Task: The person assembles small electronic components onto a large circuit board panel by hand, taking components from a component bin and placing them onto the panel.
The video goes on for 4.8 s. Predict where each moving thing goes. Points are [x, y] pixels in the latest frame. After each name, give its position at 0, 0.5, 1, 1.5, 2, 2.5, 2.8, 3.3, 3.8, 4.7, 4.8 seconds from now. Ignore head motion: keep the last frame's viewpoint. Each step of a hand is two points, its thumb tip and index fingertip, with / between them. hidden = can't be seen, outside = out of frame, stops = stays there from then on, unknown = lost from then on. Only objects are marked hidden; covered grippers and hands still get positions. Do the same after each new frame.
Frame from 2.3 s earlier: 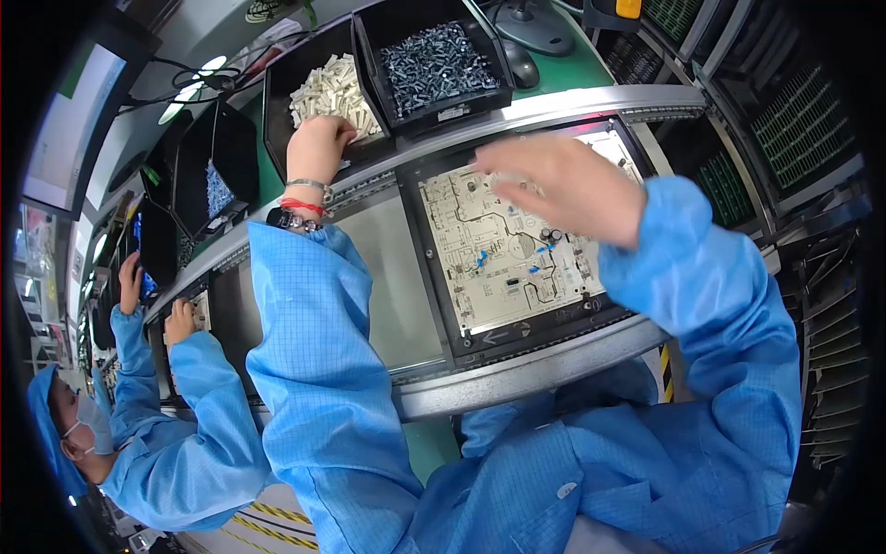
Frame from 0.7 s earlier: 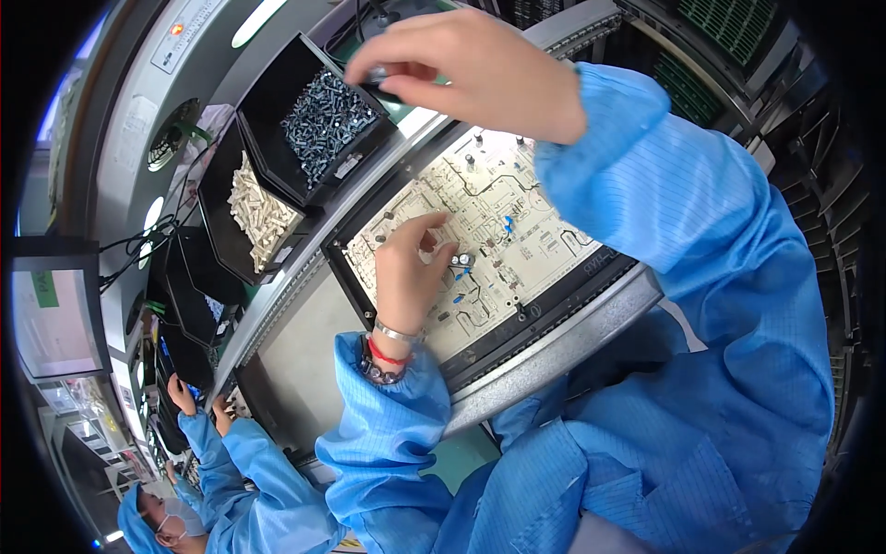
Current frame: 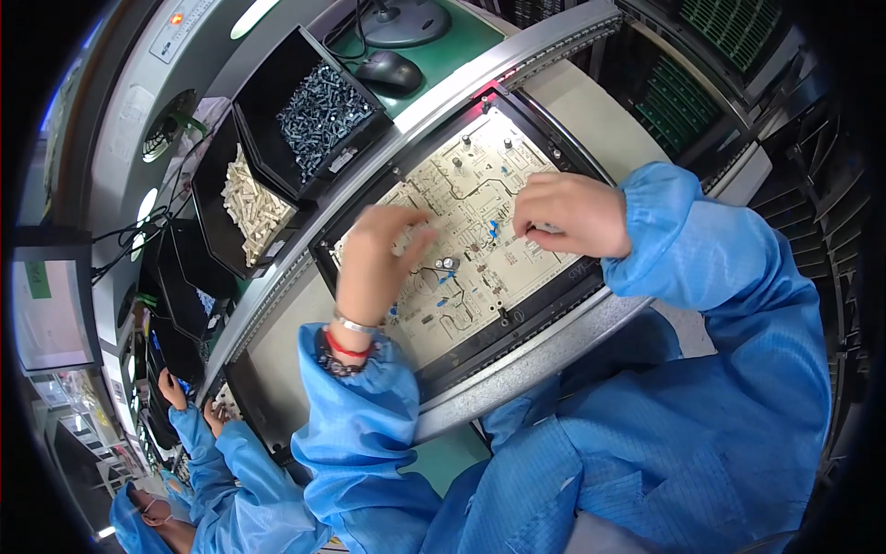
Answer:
cream circuit board panel in black carrier: [462, 235] [462, 235] [462, 235] [462, 235] [462, 235] [462, 235] [462, 235] [462, 235] [462, 235] [462, 235] [432, 249]
left hand: [415, 230]/[413, 216] [282, 205]/[284, 201] [323, 169]/[323, 171] [280, 183]/[283, 175] [266, 196]/[268, 189] [374, 139]/[387, 130] [505, 141]/[509, 129] [517, 187]/[508, 147] [511, 193]/[507, 150] [507, 197]/[512, 155] [503, 206]/[509, 164]
right hand: [534, 233]/[525, 229] [538, 253]/[533, 248] [562, 230]/[546, 235] [553, 225]/[539, 229] [559, 216]/[532, 210] [578, 129]/[559, 117] [592, 106]/[575, 96] [595, 106]/[575, 93] [593, 111]/[574, 98] [590, 114]/[572, 102] [586, 129]/[569, 119]

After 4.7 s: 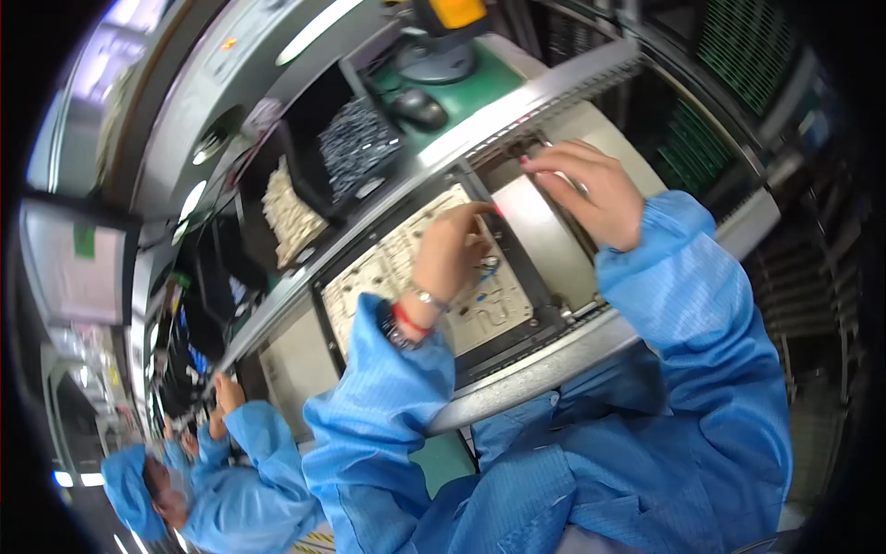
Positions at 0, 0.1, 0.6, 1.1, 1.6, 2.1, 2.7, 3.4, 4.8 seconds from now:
cream circuit board panel in black carrier: [426, 284] [424, 282] [438, 283] [441, 278] [338, 330] [249, 369] stops
left hand: [485, 245]/[491, 209] [479, 253]/[486, 218] [346, 326]/[346, 326] [351, 323]/[357, 321] [396, 438]/[379, 427] [591, 328]/[588, 318] [243, 334]/[235, 326] [582, 355]/[571, 344] [398, 551]/outside
right hand: [547, 179]/[533, 168] [547, 191]/[532, 182] [517, 290]/[511, 220] [523, 281]/[506, 217] [400, 334]/[391, 298] [538, 235]/[521, 227] [522, 308]/[510, 314] [526, 238]/[522, 244] [524, 192]/[518, 189]

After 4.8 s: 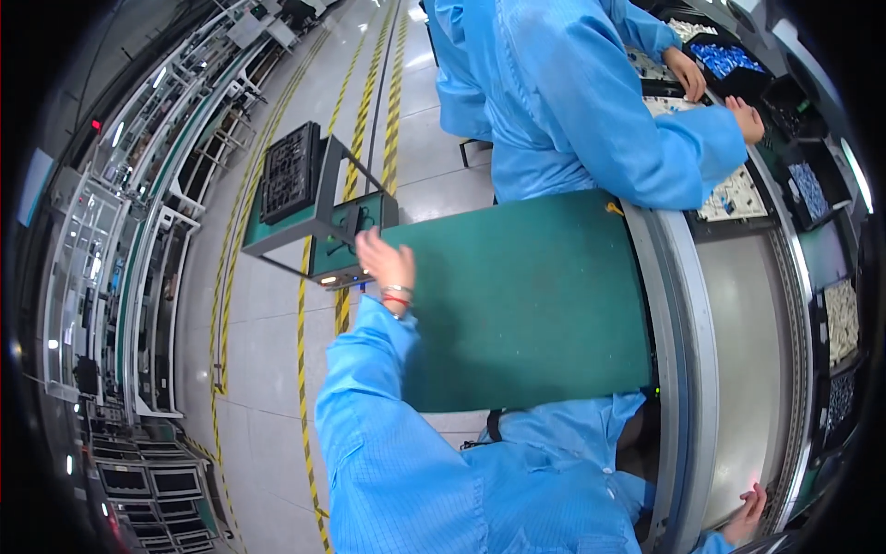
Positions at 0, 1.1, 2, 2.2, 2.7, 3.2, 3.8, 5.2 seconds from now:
black carrier tray with cutouts: [291, 172] [290, 210] [388, 173] [525, 209] [570, 214] [549, 237] [760, 328] [760, 421]
left hand: [400, 249]/[373, 228] [321, 211]/[304, 196] [371, 216]/[356, 181] [509, 271]/[517, 222] [511, 253]/[505, 219] [454, 252]/[442, 241] [675, 244]/[689, 219] [766, 315]/[760, 321]
right hand: [751, 495]/[754, 487] [665, 208]/[678, 197] [689, 237]/[684, 212] [695, 250]/[694, 227] [628, 246]/[630, 225] [621, 251]/[629, 235] [759, 429]/[769, 419] unknown

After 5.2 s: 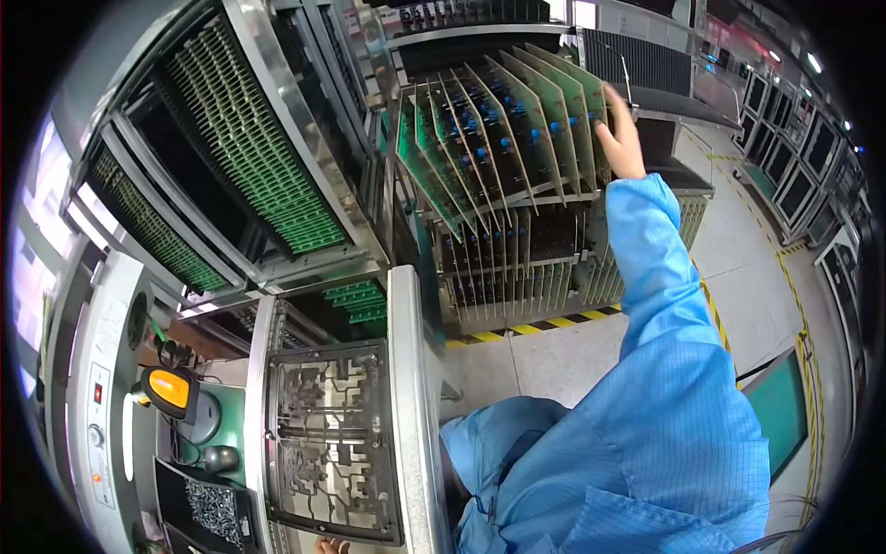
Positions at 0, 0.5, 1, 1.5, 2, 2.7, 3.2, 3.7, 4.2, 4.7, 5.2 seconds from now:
cream circuit board panel: [579, 111] [592, 93] [416, 266] [345, 426] [301, 400] [361, 455] [357, 441] [348, 472] [347, 479] stops
left hand: [324, 544]/[325, 534] [328, 544]/[325, 535] [327, 552]/[301, 548] outside [342, 539]/[309, 520] [272, 526]/[249, 508] outside outside/[363, 538] outside/[366, 543] outside/[363, 549] outside/[291, 543]
right hand: [602, 125]/[607, 87] [611, 119]/[623, 101] [611, 203]/[611, 180] [303, 369]/[287, 364] [378, 369]/[359, 347] [347, 396]/[316, 374] [345, 378]/[321, 365] [356, 411]/[322, 414] [391, 468]/[380, 475] [369, 465]/[354, 469] [398, 410]/[367, 416]

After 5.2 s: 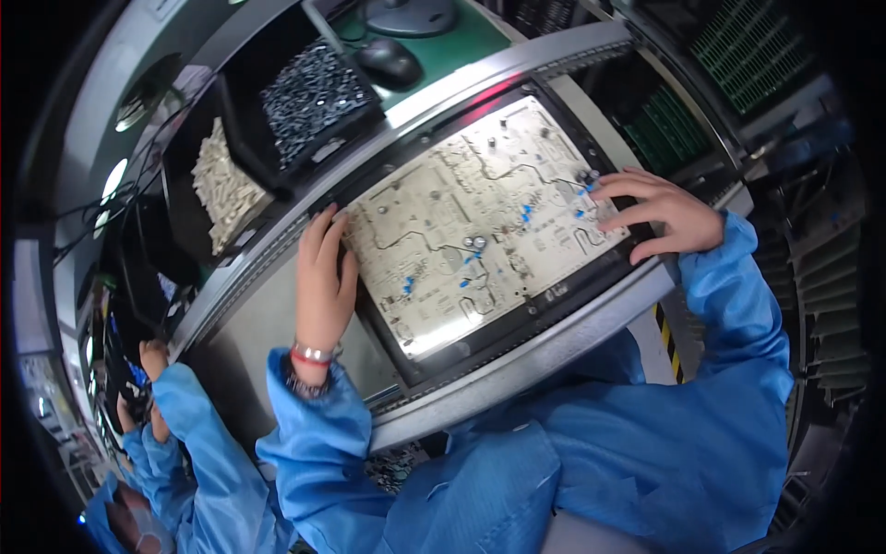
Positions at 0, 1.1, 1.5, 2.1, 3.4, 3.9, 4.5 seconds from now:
small white connector: hidden hidden hidden hidden [230, 214] [333, 245] hidden
left hand: [351, 257]/[350, 218] [357, 242]/[371, 221] [355, 249]/[368, 224] [361, 252]/[370, 223] [245, 195]/[241, 197] [326, 256]/[329, 232] [404, 262]/[407, 238]
right hand: [639, 270]/[610, 231] [435, 153]/[440, 145] [537, 95]/[534, 84] [530, 95]/[541, 98] [398, 238]/[386, 231] [455, 303]/[444, 300] [336, 141]/[314, 134]

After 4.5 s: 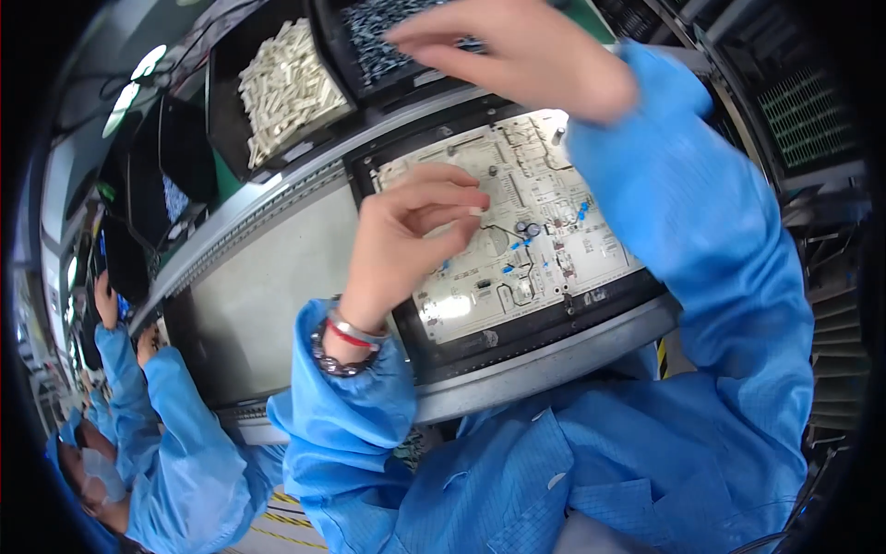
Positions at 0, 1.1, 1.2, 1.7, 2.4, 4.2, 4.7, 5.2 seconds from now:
black carrier tray with cutouts: [515, 229] [515, 229] [515, 229] [515, 229] [515, 229] [515, 229] [531, 227] [403, 269]
cream circuit board panel: [515, 224] [515, 224] [515, 224] [515, 224] [515, 224] [515, 224] [531, 224] [400, 262]
small white connector: hidden hidden hidden hidden [484, 135] [551, 166] hidden hidden
left hand: [467, 220]/[476, 194] [386, 134]/[389, 110] [277, 98]/[272, 82] [287, 111]/[289, 105] [475, 119]/[489, 117] [565, 171]/[564, 159] [582, 162]/[591, 142] [583, 269]/[558, 271]
right hand: [431, 67]/[405, 54] [512, 91]/[500, 84] [575, 197]/[566, 187] [582, 251]/[577, 243] [773, 278]/[774, 247] unknown

